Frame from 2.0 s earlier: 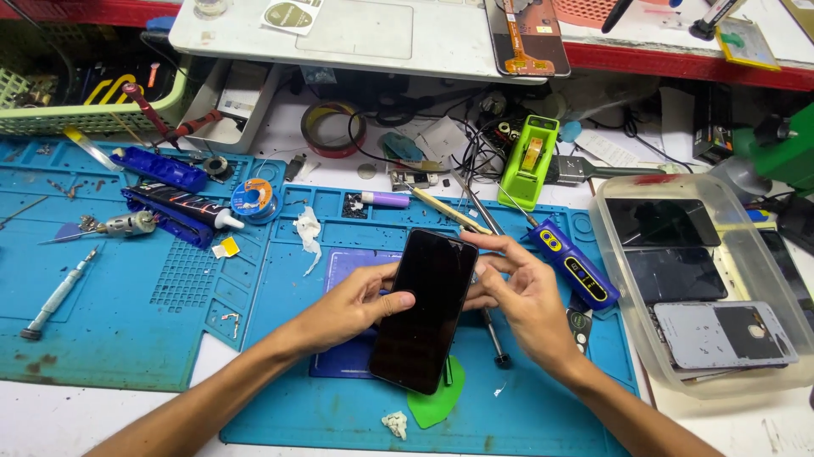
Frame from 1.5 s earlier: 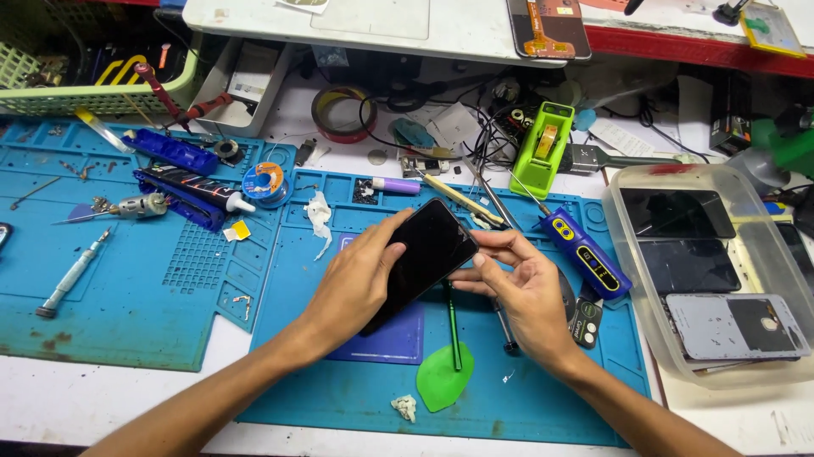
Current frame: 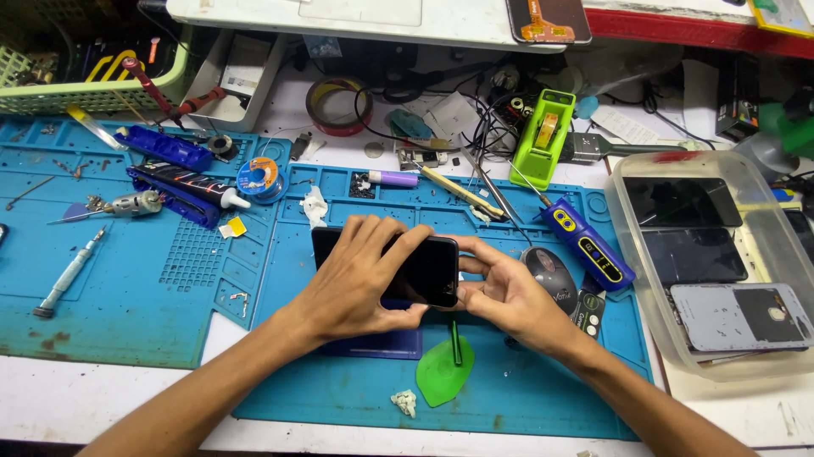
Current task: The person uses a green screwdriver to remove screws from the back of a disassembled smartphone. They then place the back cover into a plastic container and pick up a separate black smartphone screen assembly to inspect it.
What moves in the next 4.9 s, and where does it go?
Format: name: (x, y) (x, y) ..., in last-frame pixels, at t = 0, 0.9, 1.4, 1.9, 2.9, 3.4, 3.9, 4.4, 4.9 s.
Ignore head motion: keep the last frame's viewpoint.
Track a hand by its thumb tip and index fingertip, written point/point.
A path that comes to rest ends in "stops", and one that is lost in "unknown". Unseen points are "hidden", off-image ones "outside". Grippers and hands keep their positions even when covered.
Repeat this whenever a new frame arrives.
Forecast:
black smartphone with cracked screen: (385, 268) (415, 220) (409, 224) (394, 237) (397, 252) (398, 242) (398, 241) (397, 247) (400, 258)
left hand: (422, 302)/(432, 226) (373, 208)/(371, 178) (369, 206)/(372, 178) (362, 203)/(368, 175) (368, 208)/(377, 184) (362, 205)/(370, 184) (360, 207)/(366, 184) (362, 208)/(369, 185) (367, 215)/(376, 193)
right hand: (454, 292)/(433, 239) (492, 248)/(486, 214) (483, 251)/(473, 232) (459, 277)/(451, 270) (454, 311)/(424, 265) (461, 293)/(437, 252) (458, 285)/(435, 248) (459, 296)/(435, 262) (455, 302)/(429, 272)

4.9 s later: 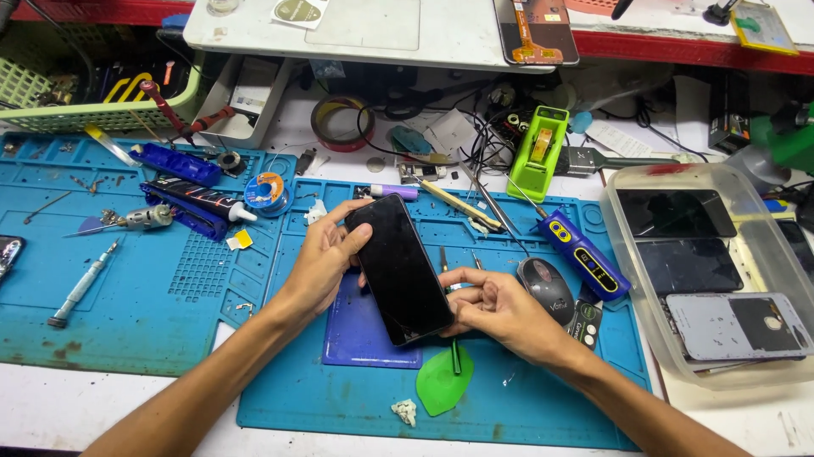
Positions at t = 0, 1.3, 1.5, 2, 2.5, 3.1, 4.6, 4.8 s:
black smartphone with cracked screen: (399, 269) (397, 251) (397, 246) (388, 259) (386, 259) (399, 273) (386, 277) (386, 277)
left hand: (367, 228)/(376, 207) (362, 216)/(371, 189) (377, 220)/(369, 181) (404, 253)/(362, 193) (409, 259)/(361, 195) (421, 309)/(414, 204) (436, 307)/(423, 219) (435, 306)/(422, 219)
right hand: (453, 312)/(428, 283) (437, 320)/(420, 272) (437, 322)/(429, 275) (435, 334)/(419, 290) (440, 337)/(424, 293) (462, 291)/(446, 256) (447, 301)/(428, 266) (447, 298)/(430, 264)

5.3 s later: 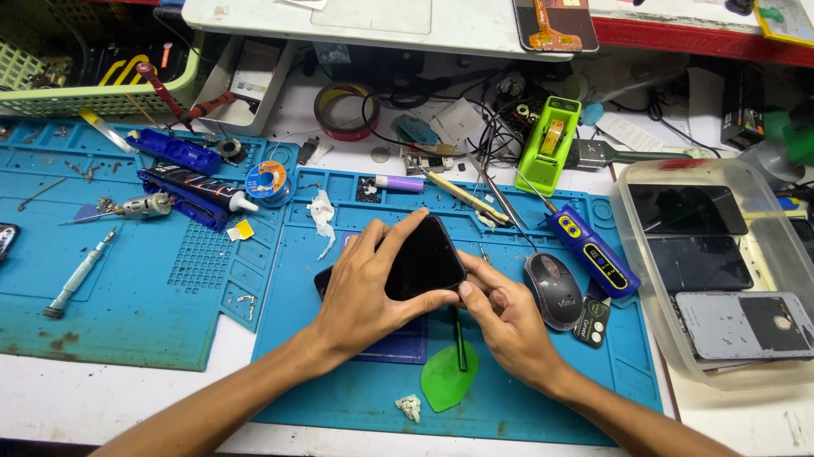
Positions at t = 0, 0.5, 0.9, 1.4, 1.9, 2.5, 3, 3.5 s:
black smartphone with cracked screen: (393, 268) (380, 277) (386, 282) (409, 268) (398, 268) (395, 271) (415, 234) (406, 236)
left hand: (451, 297)/(423, 210) (443, 301)/(419, 231) (444, 317)/(440, 237) (434, 311)/(439, 218) (388, 267)/(434, 228) (407, 259)/(435, 245) (348, 236)/(380, 164) (428, 266)/(361, 175)
right hand: (462, 287)/(446, 248) (450, 294)/(426, 274) (453, 302)/(431, 259) (467, 282)/(456, 228) (471, 271)/(454, 250) (461, 297)/(435, 259) (466, 291)/(441, 246) (449, 311)/(439, 253)

